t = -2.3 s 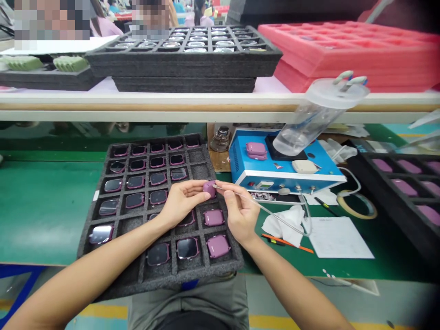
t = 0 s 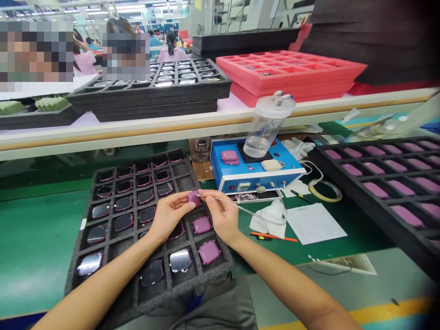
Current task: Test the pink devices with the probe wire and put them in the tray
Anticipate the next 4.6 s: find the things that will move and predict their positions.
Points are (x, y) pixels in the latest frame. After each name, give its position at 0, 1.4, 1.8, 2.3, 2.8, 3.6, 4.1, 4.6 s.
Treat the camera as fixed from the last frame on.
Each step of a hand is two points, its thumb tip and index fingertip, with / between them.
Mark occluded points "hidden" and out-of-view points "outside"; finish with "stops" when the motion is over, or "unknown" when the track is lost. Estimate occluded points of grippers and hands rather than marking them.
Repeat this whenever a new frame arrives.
pink smartwatch body: (195, 197) (185, 183) stops
pink smartwatch body: (175, 157) hidden (192, 196) (199, 199) stops
left hand: (199, 205)/(196, 194) (176, 163)/(179, 160) (193, 198)/(194, 192) (201, 205)/(201, 195) stops
right hand: (209, 198)/(201, 194) (213, 200)/(206, 198) stops

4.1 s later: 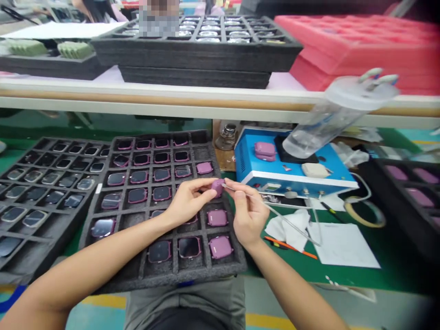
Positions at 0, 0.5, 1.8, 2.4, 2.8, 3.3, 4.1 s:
metal probe with grey wire: (272, 210) (273, 210) (279, 210) (281, 212) (285, 212) (284, 212) (286, 218)
pink smartwatch body: (217, 187) (218, 187) (220, 184) (220, 184) (221, 183) (222, 183) (216, 171)
left hand: (223, 192)/(224, 181) (222, 193)/(224, 181) (223, 190)/(223, 178) (224, 190)/(222, 177) (224, 188)/(221, 175) (225, 189)/(221, 177) (210, 166)/(216, 160)

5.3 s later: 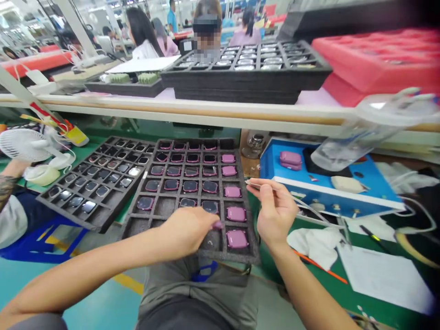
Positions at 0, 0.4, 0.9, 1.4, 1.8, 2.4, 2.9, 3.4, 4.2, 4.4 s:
metal probe with grey wire: (300, 202) (290, 193) (285, 193) (284, 193) (284, 194) (285, 192) (293, 195) stops
pink smartwatch body: (217, 224) (231, 177) (234, 176) (235, 176) (235, 176) (235, 175) (238, 173) stops
left hand: (211, 225)/(220, 222) (235, 179)/(233, 171) (237, 182)/(237, 173) (238, 183)/(238, 173) (238, 182)/(239, 173) (238, 181)/(238, 173) stops
right hand: (266, 185)/(257, 183) (258, 176)/(249, 174) (254, 179)/(247, 175) (254, 179)/(247, 176) (254, 179)/(247, 176) (254, 179)/(247, 176) (254, 174)/(247, 172) stops

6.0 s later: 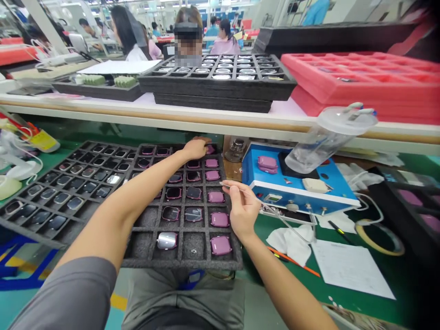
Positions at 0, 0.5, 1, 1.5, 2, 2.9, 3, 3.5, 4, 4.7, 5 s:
pink smartwatch body: (193, 214) (193, 214) (198, 214) (214, 186) (215, 188) (215, 187) (216, 186) (215, 184) (215, 184) (215, 184) (215, 187)
left hand: (207, 150)/(212, 144) (209, 154)/(215, 145) (194, 223)/(195, 221) (216, 185)/(214, 180) (217, 190)/(216, 183) (217, 190)/(217, 183) (217, 189)/(217, 182) (220, 187)/(216, 180) (220, 188)/(216, 180) (220, 188)/(216, 180) (217, 190)/(216, 184)

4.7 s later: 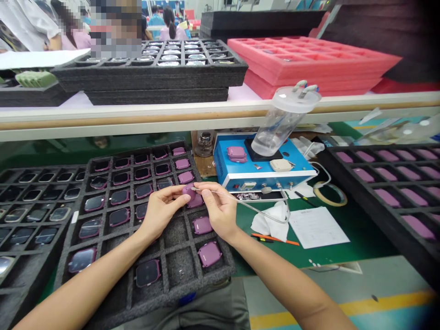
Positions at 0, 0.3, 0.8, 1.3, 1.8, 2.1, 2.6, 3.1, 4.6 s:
metal probe with grey wire: (243, 203) (239, 210) (235, 210) (235, 209) (234, 208) (237, 208) (242, 204) (243, 206) (246, 217)
pink smartwatch body: (189, 192) (190, 195) (187, 199) (188, 199) (187, 198) (188, 197) (188, 192) (188, 192) (181, 272)
left hand: (194, 198)/(189, 188) (192, 201)/(189, 192) (190, 205)/(190, 197) (190, 207)/(189, 197) (190, 207)/(189, 197) (190, 204)/(189, 195) (192, 199)/(188, 189) (193, 198)/(188, 189) (176, 198)/(180, 194)
right hand: (203, 191)/(197, 189) (202, 195)/(195, 194) (200, 199)/(195, 197) (198, 200)/(194, 197) (199, 200)/(195, 196) (200, 197)/(194, 195) (202, 191)/(195, 189) (202, 191)/(195, 189) (209, 195)/(202, 193)

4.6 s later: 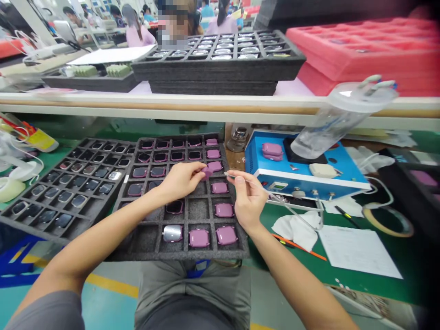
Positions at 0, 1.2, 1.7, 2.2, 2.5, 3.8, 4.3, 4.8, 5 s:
metal probe with grey wire: (272, 204) (267, 192) (267, 191) (266, 191) (266, 191) (272, 191) stops
pink smartwatch body: (207, 171) (219, 176) stops
left hand: (206, 177)/(209, 175) (222, 178)/(218, 172) stops

